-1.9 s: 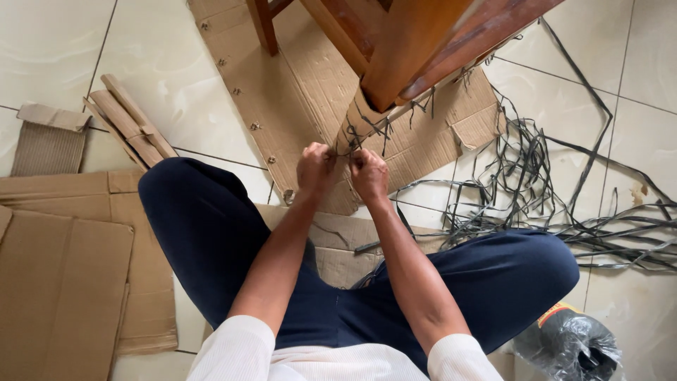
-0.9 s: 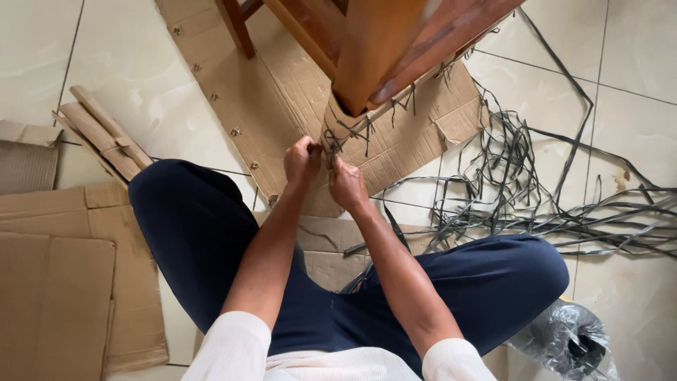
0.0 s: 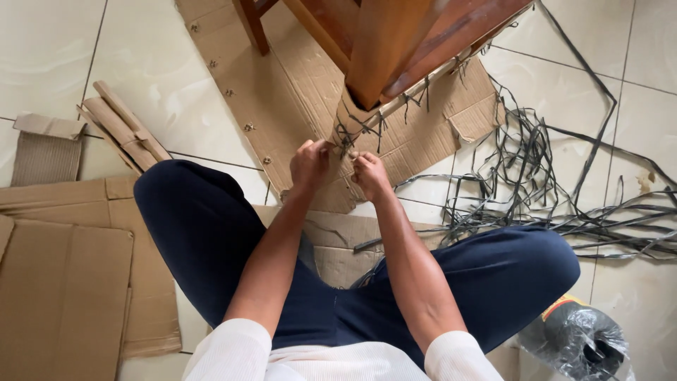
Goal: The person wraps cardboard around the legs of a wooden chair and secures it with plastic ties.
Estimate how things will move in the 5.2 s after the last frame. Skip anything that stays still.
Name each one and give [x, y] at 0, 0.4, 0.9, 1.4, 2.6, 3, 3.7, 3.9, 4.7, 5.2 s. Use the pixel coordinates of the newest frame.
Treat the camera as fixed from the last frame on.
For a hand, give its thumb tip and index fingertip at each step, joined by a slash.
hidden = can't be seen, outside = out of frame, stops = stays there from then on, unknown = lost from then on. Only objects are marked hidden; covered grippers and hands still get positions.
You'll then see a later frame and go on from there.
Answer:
left hand: [326, 151]/[331, 146] [336, 158]/[334, 155] [336, 156]/[333, 157] [335, 152]/[332, 153] [333, 154]/[332, 155] [333, 155]/[332, 154] [332, 152]/[334, 151] [327, 149]/[329, 146] [337, 156]/[333, 160] [332, 152]/[333, 152]
right hand: [354, 157]/[352, 156] [347, 157]/[343, 155] [342, 161]/[344, 157] [340, 159]/[343, 158] [341, 162]/[343, 159] [341, 162]/[343, 160] [342, 161]/[344, 158] [342, 162]/[345, 161] [342, 166]/[345, 169] [339, 170]/[344, 172]

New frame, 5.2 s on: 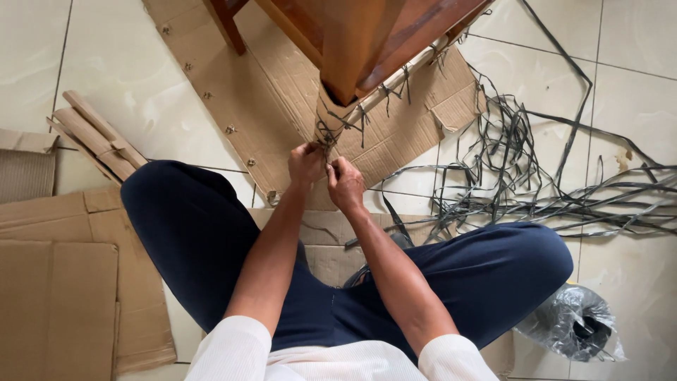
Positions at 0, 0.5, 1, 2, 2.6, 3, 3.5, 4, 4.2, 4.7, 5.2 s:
black plastic tie: [326, 158] [332, 166] [345, 143] stops
black plastic tie: hidden hidden hidden [412, 212] [417, 198] [416, 180] [409, 180] [398, 184] [392, 189] [359, 172] [342, 152]
left hand: [320, 147]/[322, 147] [330, 151]/[322, 150] [343, 152]/[339, 154] [409, 201]/[405, 198] [412, 193]/[408, 191] [419, 170]/[417, 172] [403, 178]/[403, 174] [390, 188]/[388, 187] [374, 189]/[372, 189] [339, 134]/[335, 132] [322, 140]/[317, 141]
right hand: [328, 164]/[333, 166] [338, 180]/[343, 182] [376, 188]/[380, 191] [435, 195]/[447, 190] [433, 183]/[435, 185] [413, 184]/[415, 182] [418, 179]/[412, 174] [418, 163]/[412, 161] [418, 161]/[412, 159] [390, 147]/[387, 146] [357, 137]/[354, 133]

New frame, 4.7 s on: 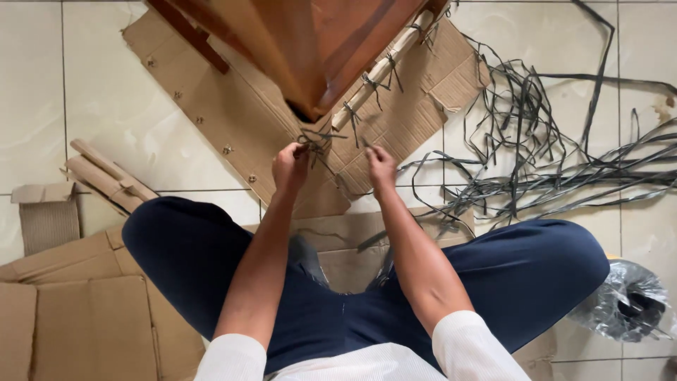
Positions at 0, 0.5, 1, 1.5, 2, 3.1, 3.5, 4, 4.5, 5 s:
black plastic tie: [338, 182] [323, 160] [320, 161] [317, 152] [322, 169] [314, 198] [311, 198] [316, 195] [312, 184] [316, 184]
left hand: [308, 149]/[305, 147] [302, 150]/[299, 152] [300, 153]/[299, 151] [298, 140]/[295, 137] [297, 160]/[293, 161] [314, 189]/[313, 188] [311, 188]/[309, 188] [317, 194]/[316, 192] [303, 181]/[303, 180] [311, 178]/[315, 183]
right hand: [369, 150]/[368, 147] [334, 145]/[331, 140] [330, 141]/[328, 138] [329, 138]/[327, 133] [337, 161]/[334, 160] [313, 214]/[311, 212] [313, 198]/[313, 193] [316, 187]/[313, 179] [317, 192]/[315, 186] [316, 189]/[319, 187]

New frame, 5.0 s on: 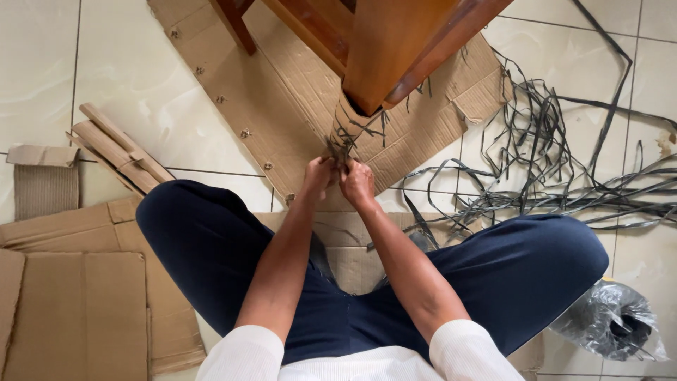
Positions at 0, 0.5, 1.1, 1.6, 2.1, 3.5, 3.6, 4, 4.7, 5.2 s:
left hand: [333, 157]/[336, 162] [334, 162]/[335, 160] [323, 160]/[322, 159] [315, 154]/[312, 154] [311, 147]/[308, 148] [339, 178]/[335, 177] [339, 179]/[336, 176] [339, 167]/[336, 172] [334, 160]/[338, 163] [339, 162]/[340, 164]
right hand: [341, 165]/[343, 164] [341, 164]/[342, 159] [347, 167]/[349, 164] [354, 159]/[360, 160] [354, 163]/[357, 165] [348, 170]/[350, 165] [348, 171]/[349, 168] [348, 170]/[350, 171] [345, 170]/[347, 165] [349, 166]/[349, 160]

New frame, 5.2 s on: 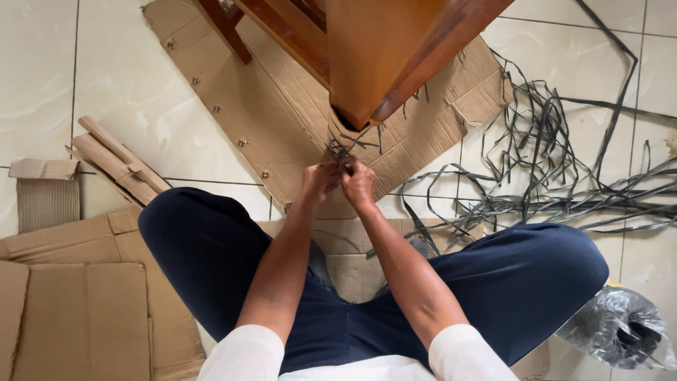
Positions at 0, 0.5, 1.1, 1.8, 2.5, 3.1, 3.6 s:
black plastic tie: [342, 166] [339, 167] [338, 165] [333, 160] stops
left hand: [335, 164]/[336, 165] [336, 169]/[332, 164] [332, 165]/[329, 162] [326, 157]/[324, 160] [330, 156]/[326, 160] [329, 170]/[326, 164] [348, 164]/[346, 165]
right hand: [344, 168]/[344, 161] [343, 174]/[343, 162] [343, 171]/[344, 163] [341, 164]/[341, 163] [338, 160]/[336, 167] [357, 165]/[350, 164] [373, 173]/[366, 170]

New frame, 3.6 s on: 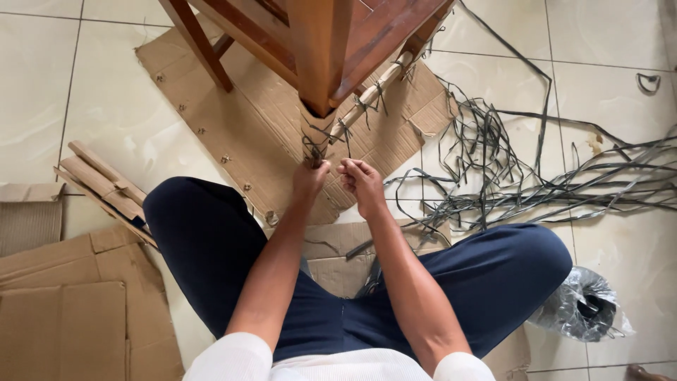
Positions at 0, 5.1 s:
wooden chair: [317, 48] outside
flat cardboard sheet with staple holes: [284, 125] [290, 103]
left hand: [328, 164]/[326, 166] outside
right hand: [350, 162]/[344, 162] [371, 38]/[385, 1]

